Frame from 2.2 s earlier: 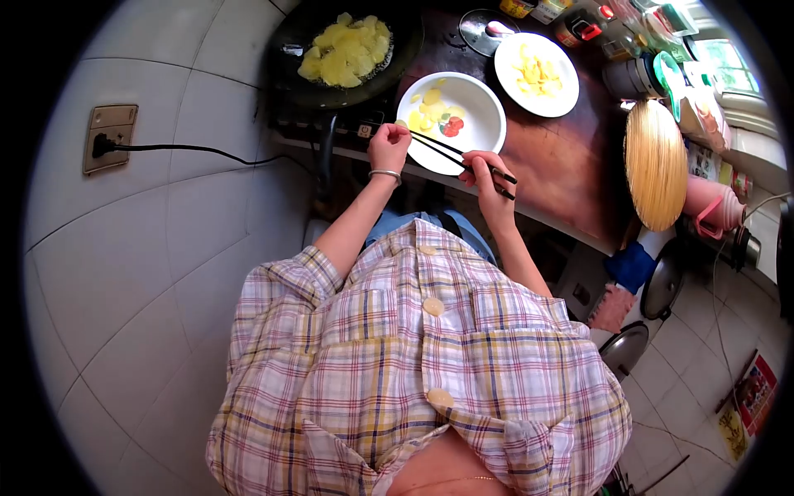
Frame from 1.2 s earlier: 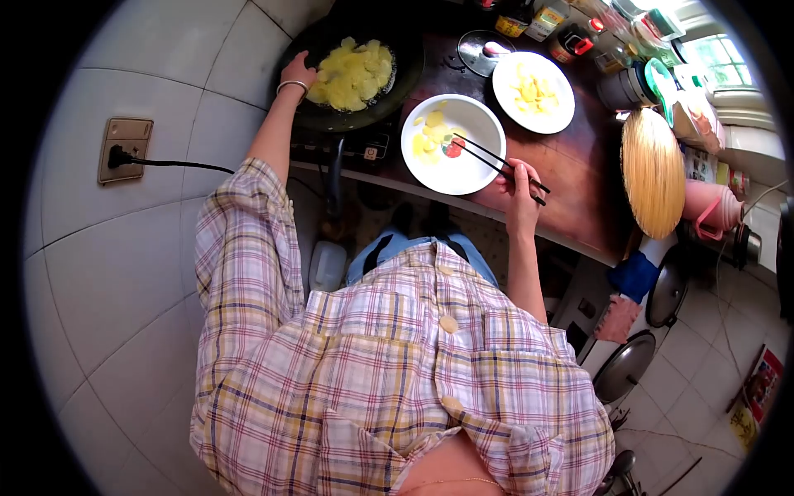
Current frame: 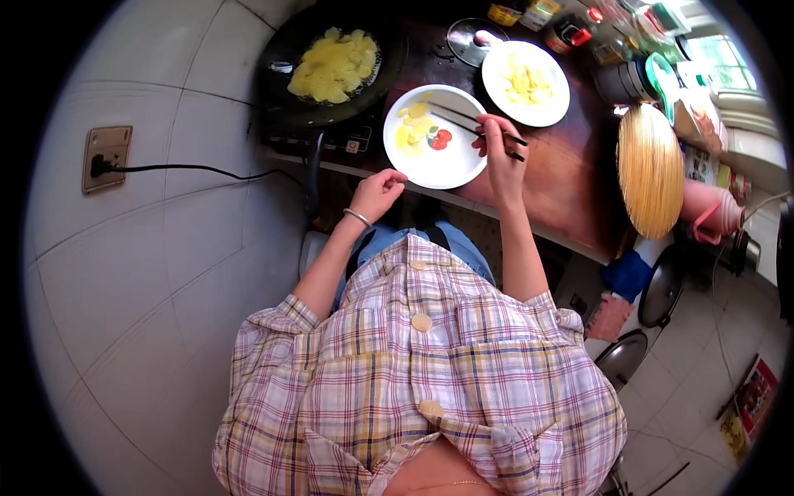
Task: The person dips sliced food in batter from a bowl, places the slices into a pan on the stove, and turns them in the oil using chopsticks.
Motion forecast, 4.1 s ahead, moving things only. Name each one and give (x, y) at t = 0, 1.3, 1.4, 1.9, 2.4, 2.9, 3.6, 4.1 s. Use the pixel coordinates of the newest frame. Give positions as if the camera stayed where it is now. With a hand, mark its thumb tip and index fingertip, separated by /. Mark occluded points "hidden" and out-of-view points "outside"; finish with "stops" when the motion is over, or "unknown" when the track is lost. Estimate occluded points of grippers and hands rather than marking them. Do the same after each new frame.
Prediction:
pair of black chopsticks: (478, 128) (363, 43) (343, 53) (341, 64) (364, 68) (452, 77) (455, 148) (442, 163)
left hand: (401, 186)/(402, 178) (381, 199)/(383, 190) (384, 200)/(385, 192) (387, 200)/(388, 192) (408, 187)/(411, 179) (408, 137)/(404, 124) (407, 163)/(390, 141) (402, 140)/(396, 127)
right hand: (490, 122)/(480, 119) (360, 38)/(361, 36) (340, 50)/(340, 48) (339, 59)/(340, 58) (358, 66)/(360, 63) (455, 67)/(444, 68) (455, 143)/(453, 141) (447, 163)/(444, 159)

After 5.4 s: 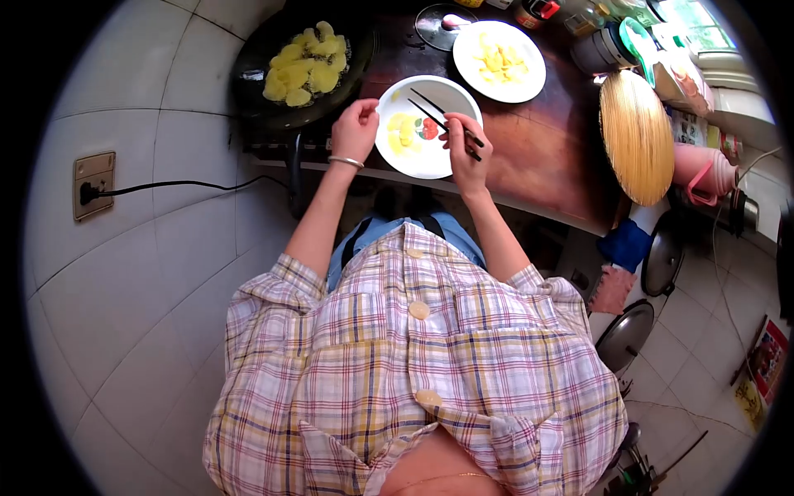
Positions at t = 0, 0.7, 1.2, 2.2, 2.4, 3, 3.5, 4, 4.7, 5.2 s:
pair of black chopsticks: (445, 123) (420, 135) (428, 133) (396, 164) (385, 129) (450, 161) (428, 167) (428, 162) (437, 168) (417, 168)
thin potato slice: hidden hidden hidden hidden hidden hidden hidden (387, 149) (370, 146) (367, 148)
left hand: (375, 113)/(374, 102) (383, 108)/(389, 100) (375, 156)/(369, 142) (363, 125)/(356, 121) (325, 77)/(319, 76) (356, 125)/(359, 113) (394, 152)/(379, 145) (387, 147)/(372, 140) (375, 151)/(369, 146) (370, 149)/(365, 146)
right hand: (454, 123)/(448, 119) (426, 132)/(422, 131) (432, 134)/(428, 130) (407, 170)/(402, 169) (395, 131)/(388, 126) (458, 161)/(452, 155) (435, 160)/(428, 160) (437, 155)/(429, 155) (451, 160)/(442, 160) (423, 167)/(418, 165)

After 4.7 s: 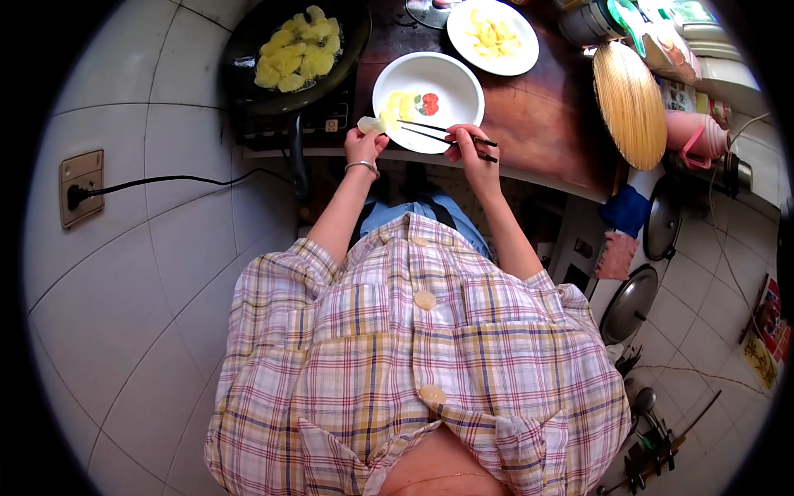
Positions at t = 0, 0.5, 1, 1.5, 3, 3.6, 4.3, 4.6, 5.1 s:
pair of black chopsticks: (448, 139) (430, 138) (416, 142) (423, 131) (443, 108) (427, 127) (426, 135) stops
thin potato slice: (371, 125) (368, 127) (364, 115) (363, 109) hidden hidden hidden hidden hidden
left hand: (377, 129)/(369, 125) (371, 128)/(365, 126) (375, 113)/(362, 114) (373, 109)/(360, 109) (359, 87)/(365, 81) (388, 113)/(370, 103) (382, 114)/(372, 114) stops
right hand: (461, 130)/(451, 130) (436, 137)/(431, 135) (421, 139)/(416, 139) (433, 126)/(425, 126) (458, 101)/(448, 102) (438, 122)/(430, 121) (434, 132)/(428, 131) (445, 127)/(435, 127) (438, 132)/(430, 131)

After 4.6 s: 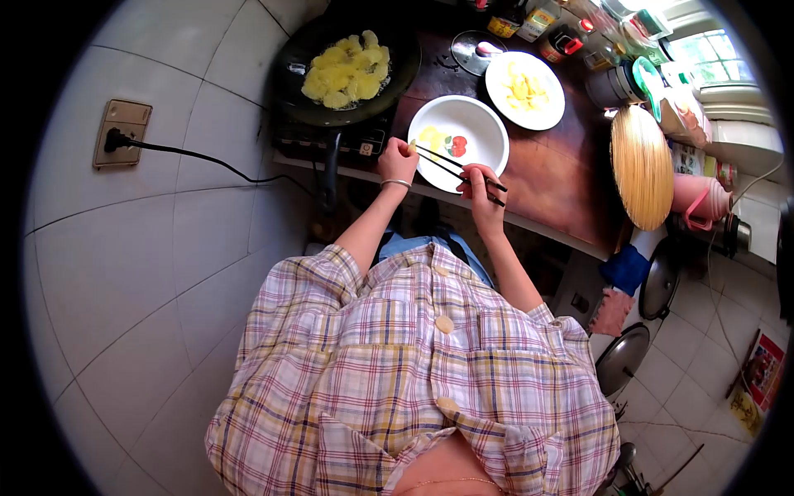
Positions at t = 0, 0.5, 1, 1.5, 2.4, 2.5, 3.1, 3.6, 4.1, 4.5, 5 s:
pair of black chopsticks: (460, 172) (458, 175) (485, 167) (493, 173) (467, 166) (478, 166) (460, 133) (415, 103) (393, 83) (382, 83) (381, 81)
thin potato slice: hidden hidden hidden (436, 135) (413, 144) (413, 142) (387, 106) (336, 90) (310, 95) (311, 88) (311, 85)
left hand: (413, 148)/(404, 148) (414, 149)/(405, 148) (344, 74)/(339, 72) (373, 60)/(372, 48) (410, 147)/(402, 143) (410, 143)/(403, 141) (382, 111)/(373, 106) (335, 100)/(323, 95) (312, 96)/(306, 92) (312, 90)/(306, 87) (311, 90)/(299, 85)
right hand: (474, 170)/(465, 168) (468, 173)/(460, 171) (504, 168)/(493, 166) (504, 173)/(497, 170) (484, 165)/(473, 162) (498, 166)/(489, 162) (492, 130)/(478, 128) (448, 98)/(434, 98) (427, 69)/(414, 71) (408, 66)/(395, 72) (403, 67)/(391, 72)

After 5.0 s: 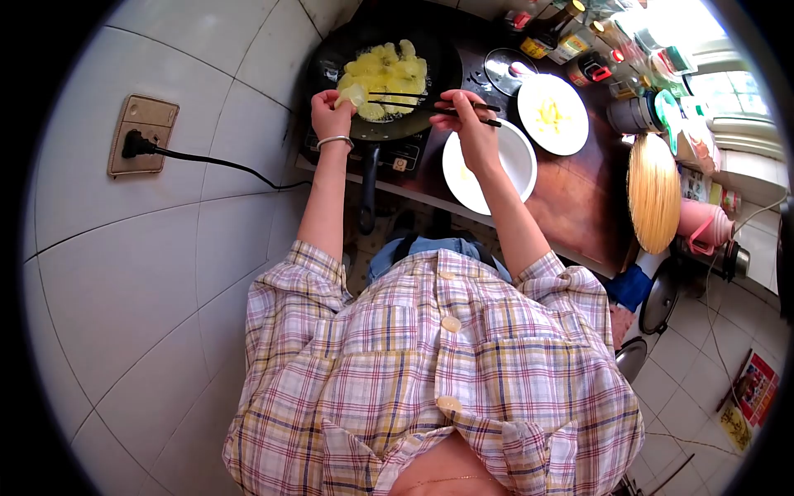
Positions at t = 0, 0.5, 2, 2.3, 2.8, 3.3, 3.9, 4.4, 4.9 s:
pair of black chopsticks: (434, 105) (429, 108) (415, 108) (439, 112) (535, 184) (506, 196) (507, 201) (526, 177) (583, 215)
small potato slice: (466, 172) (466, 172) (466, 172) (466, 172) (466, 172) (450, 176) (436, 160) hidden hidden
left hand: (349, 100)/(336, 93) (348, 104)/(335, 93) (447, 261)/(450, 249) (471, 247)/(471, 237) (444, 204)/(437, 197) (454, 177)/(442, 162) (447, 167)/(438, 168) (370, 96)/(364, 93) (448, 131)/(435, 132)
right hand: (459, 94)/(445, 97) (448, 97)/(434, 100) (415, 100)/(412, 99) (436, 108)/(431, 106) (545, 177)/(536, 176) (513, 188)/(505, 186) (516, 199)/(509, 196) (542, 179)/(532, 172) (606, 222)/(594, 214)

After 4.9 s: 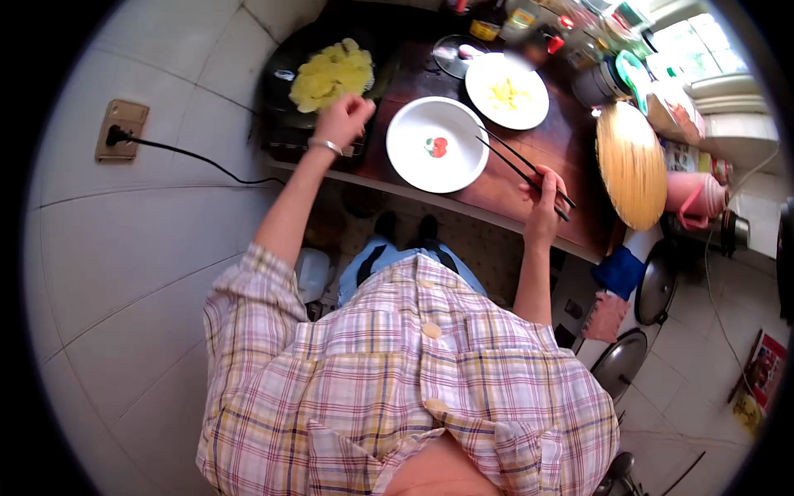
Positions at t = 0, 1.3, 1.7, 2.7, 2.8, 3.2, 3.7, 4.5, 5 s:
pair of black chopsticks: (525, 171) (378, 113) (312, 106) (301, 95) (285, 96) (298, 87) (279, 111) (280, 99) (300, 87)
left hand: (373, 106)/(364, 110) (374, 235)/(370, 239) (296, 266)/(298, 268) (304, 258)/(306, 259) (304, 262)/(305, 263) (300, 262)/(301, 262) (300, 261)/(300, 263) stops
right hand: (552, 175)/(539, 169) (398, 109)/(389, 106) (317, 95)/(316, 97) (303, 84)/(306, 86) (286, 87)/(287, 85) (300, 77)/(302, 79) (279, 108)/(280, 104) (280, 100)/(279, 97) (302, 86)/(301, 83)

